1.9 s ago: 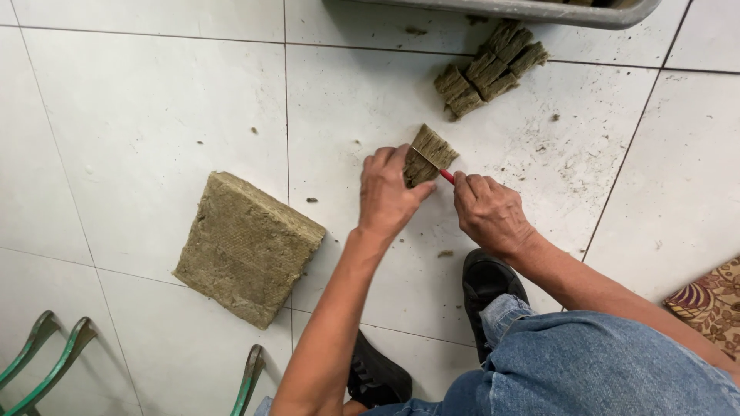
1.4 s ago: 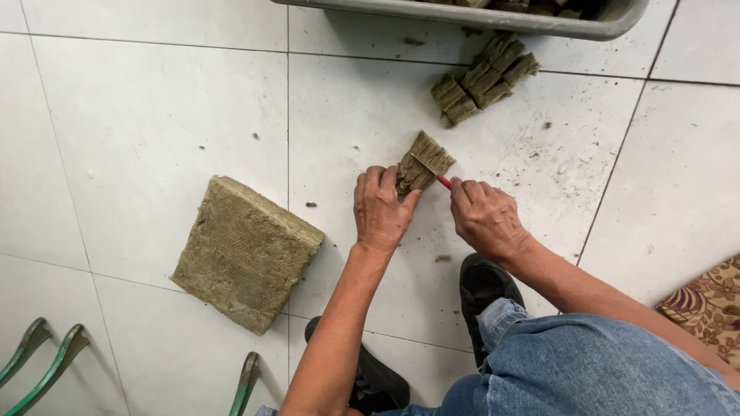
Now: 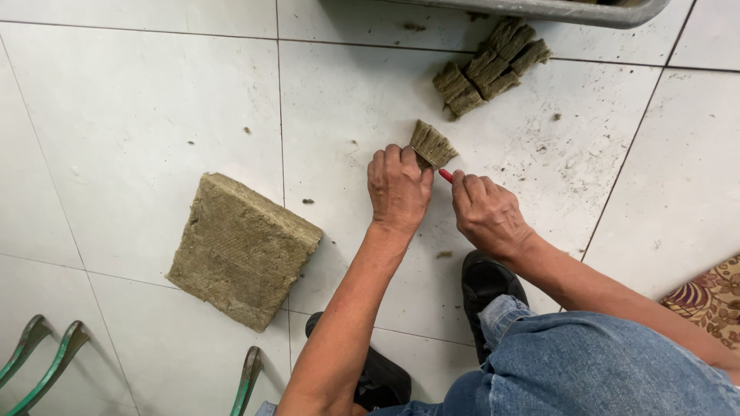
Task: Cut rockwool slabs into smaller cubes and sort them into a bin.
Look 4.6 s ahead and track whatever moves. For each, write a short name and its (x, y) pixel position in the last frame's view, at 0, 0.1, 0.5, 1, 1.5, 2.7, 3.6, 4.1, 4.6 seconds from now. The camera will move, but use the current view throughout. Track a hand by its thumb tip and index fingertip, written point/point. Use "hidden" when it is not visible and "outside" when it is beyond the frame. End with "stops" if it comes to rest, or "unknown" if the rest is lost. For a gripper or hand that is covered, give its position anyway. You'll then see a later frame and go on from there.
red-handled knife: (445, 174) (437, 170) (440, 168) (466, 164) (437, 193) (434, 180) (567, 169) (596, 159) (596, 159)
short rockwool strip: (423, 155) (423, 156) (423, 153) (415, 163) (421, 159) (424, 150) (434, 127) (432, 150) (445, 213)
left hand: (430, 175)/(412, 157) (427, 175)/(413, 164) (429, 174)/(415, 166) (424, 170)/(403, 152) (431, 183)/(399, 155) (411, 177)/(410, 170) (344, 64)/(332, 48) (436, 160)/(418, 131) (438, 208)/(438, 162)
right hand: (464, 194)/(459, 171) (458, 189)/(453, 169) (464, 194)/(457, 180) (472, 179)/(473, 168) (452, 198)/(452, 180) (456, 190)/(450, 179) (563, 175)/(567, 164) (475, 161)/(473, 160) (458, 195)/(440, 166)

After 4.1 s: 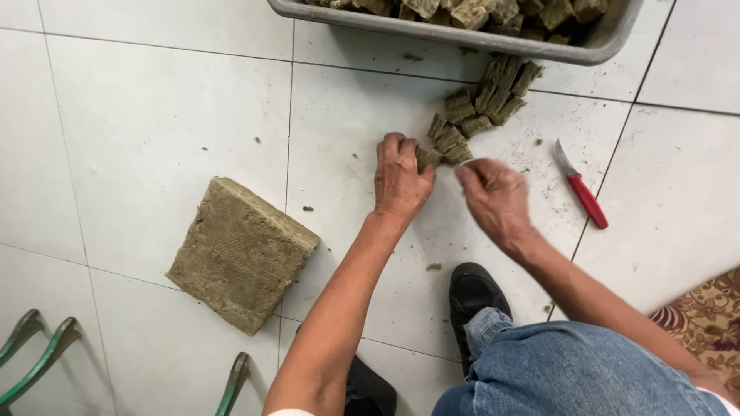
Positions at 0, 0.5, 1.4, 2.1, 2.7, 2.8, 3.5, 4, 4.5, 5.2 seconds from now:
short rockwool strip: (425, 157) (433, 197) outside hidden hidden hidden hidden hidden hidden hidden
small cut rockwool piece: (450, 141) (450, 141) (450, 141) (445, 117) (442, 81) (428, 81) (465, 18) hidden hidden hidden
small scored rockwool piece: (466, 114) (466, 114) (466, 114) (466, 114) (466, 114) (466, 114) (466, 114) (466, 114) (449, 90) (383, 51)
left hand: (430, 170)/(415, 142) (427, 197)/(430, 159) outside (451, 131)/(434, 108) (430, 86)/(422, 50) (429, 85)/(422, 54) outside (438, 87)/(428, 58) (456, 115)/(450, 93) (427, 59)/(417, 27)
right hand: (465, 170)/(463, 172) (445, 186)/(432, 164) outside (468, 128)/(464, 127) (458, 64)/(442, 70) (441, 73)/(432, 73) outside (509, 71)/(499, 80) (473, 98)/(470, 101) (444, 36)/(433, 16)

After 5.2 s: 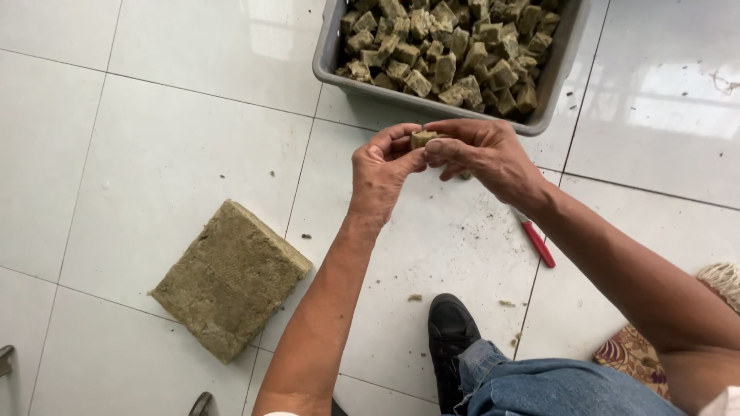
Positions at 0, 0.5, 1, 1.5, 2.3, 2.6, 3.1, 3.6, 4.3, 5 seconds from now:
small scored rockwool piece: (425, 141) (463, 154) hidden hidden hidden hidden hidden hidden hidden hidden
small scored rockwool piece: (466, 154) (466, 154) (466, 154) (455, 168) (439, 165) (466, 140) outside hidden hidden hidden
small scored rockwool piece: (481, 134) (481, 134) (481, 134) (481, 134) (481, 134) (481, 134) (481, 134) (478, 151) (455, 202) (445, 192)
left hand: (428, 152)/(421, 129) (410, 148)/(407, 132) (445, 163)/(425, 136) (454, 179)/(443, 173) (431, 176)/(433, 162) (444, 157)/(447, 145) (413, 25)/(396, 4) (408, 203)/(399, 187) (439, 190)/(435, 170) (439, 194)/(439, 192)
right hand: (444, 138)/(433, 124) (473, 126)/(458, 131) (504, 166)/(503, 160) (467, 177)/(463, 175) (449, 165)/(441, 161) (458, 161)/(454, 155) (521, 47)/(532, 26) (467, 173)/(482, 143) (458, 205)/(459, 196) (447, 183)/(434, 183)

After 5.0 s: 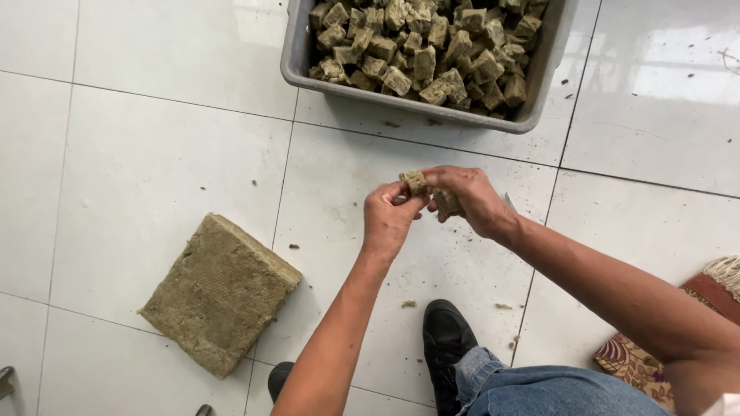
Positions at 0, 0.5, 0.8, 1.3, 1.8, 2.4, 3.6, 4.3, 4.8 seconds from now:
small scored rockwool piece: (430, 191) (441, 47) hidden hidden hidden hidden hidden hidden hidden
left hand: (425, 191)/(426, 187) (407, 145)/(386, 103) (376, 199)/(348, 175) (374, 188)/(344, 162) (376, 188)/(346, 162) (379, 189)/(349, 162) (377, 187)/(349, 161) (380, 189)/(351, 163) (372, 188)/(344, 161)
right hand: (434, 179)/(421, 177) (441, 54)/(429, 38) outside outside unknown

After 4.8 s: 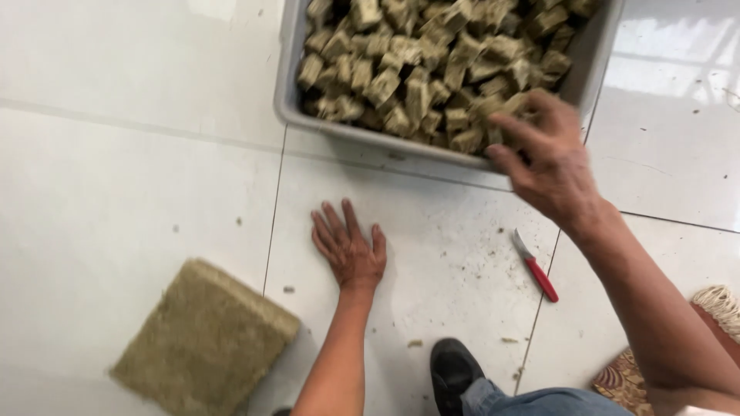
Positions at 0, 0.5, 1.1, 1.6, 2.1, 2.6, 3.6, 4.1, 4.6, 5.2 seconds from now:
red-handled knife: (534, 267) (530, 241) (475, 287) (415, 322) (398, 230) (410, 208) (420, 253) (423, 247) (383, 218) (380, 209)
large square rockwool slab: (206, 341) (206, 341) (249, 277) (233, 249) (224, 221) (235, 333) (341, 270) (347, 291) stops
left hand: (376, 227)/(344, 201) (244, 252)/(235, 257) (227, 333)/(219, 337) (222, 284)/(216, 291) (186, 267)/(188, 255) (168, 382)/(162, 345) (334, 314)/(337, 298) (387, 308)/(389, 309) (366, 219)/(362, 191) (366, 221)/(363, 184)
right hand: (494, 155)/(492, 124) (533, 271)/(544, 254) (493, 293)/(492, 288) (436, 331)/(424, 325) (403, 251)/(401, 240) (418, 225)/(412, 212) (420, 272)/(412, 266) (422, 266)/(415, 252) (383, 236)/(384, 216) (381, 231)/(391, 211)

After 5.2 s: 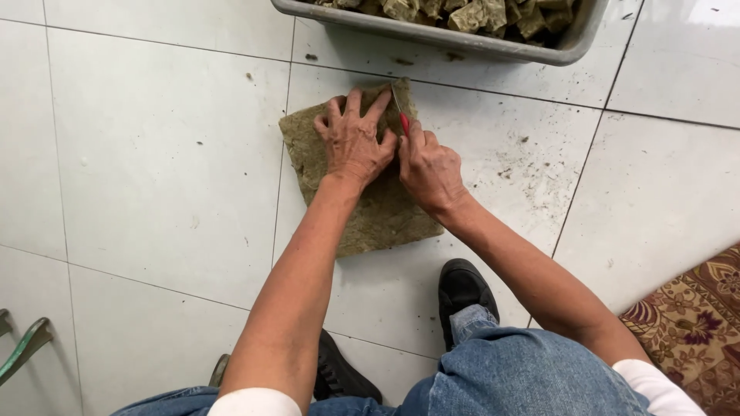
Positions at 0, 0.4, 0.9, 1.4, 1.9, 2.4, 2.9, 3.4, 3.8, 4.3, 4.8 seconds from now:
red-handled knife: (404, 120) (405, 120) (405, 118) (406, 113) (401, 126) (400, 124) (401, 125) (409, 134) (403, 133) (406, 140) (413, 149)
left hand: (390, 134)/(387, 92) (392, 134)/(386, 93) (392, 133)/(386, 92) (395, 135)/(389, 92) (396, 187)/(385, 156) (377, 124)/(371, 90) (378, 134)/(393, 100) (374, 135)/(390, 100) (379, 136)/(390, 107) stops
right hand: (403, 141)/(414, 121) (403, 140)/(416, 118) (406, 140)/(419, 115) (416, 144)/(421, 121) (409, 143)/(415, 135) (415, 149)/(418, 129) (408, 139)/(417, 140) (417, 154)/(424, 152) (413, 151)/(416, 134) (421, 163)/(418, 138) (424, 169)/(426, 150)

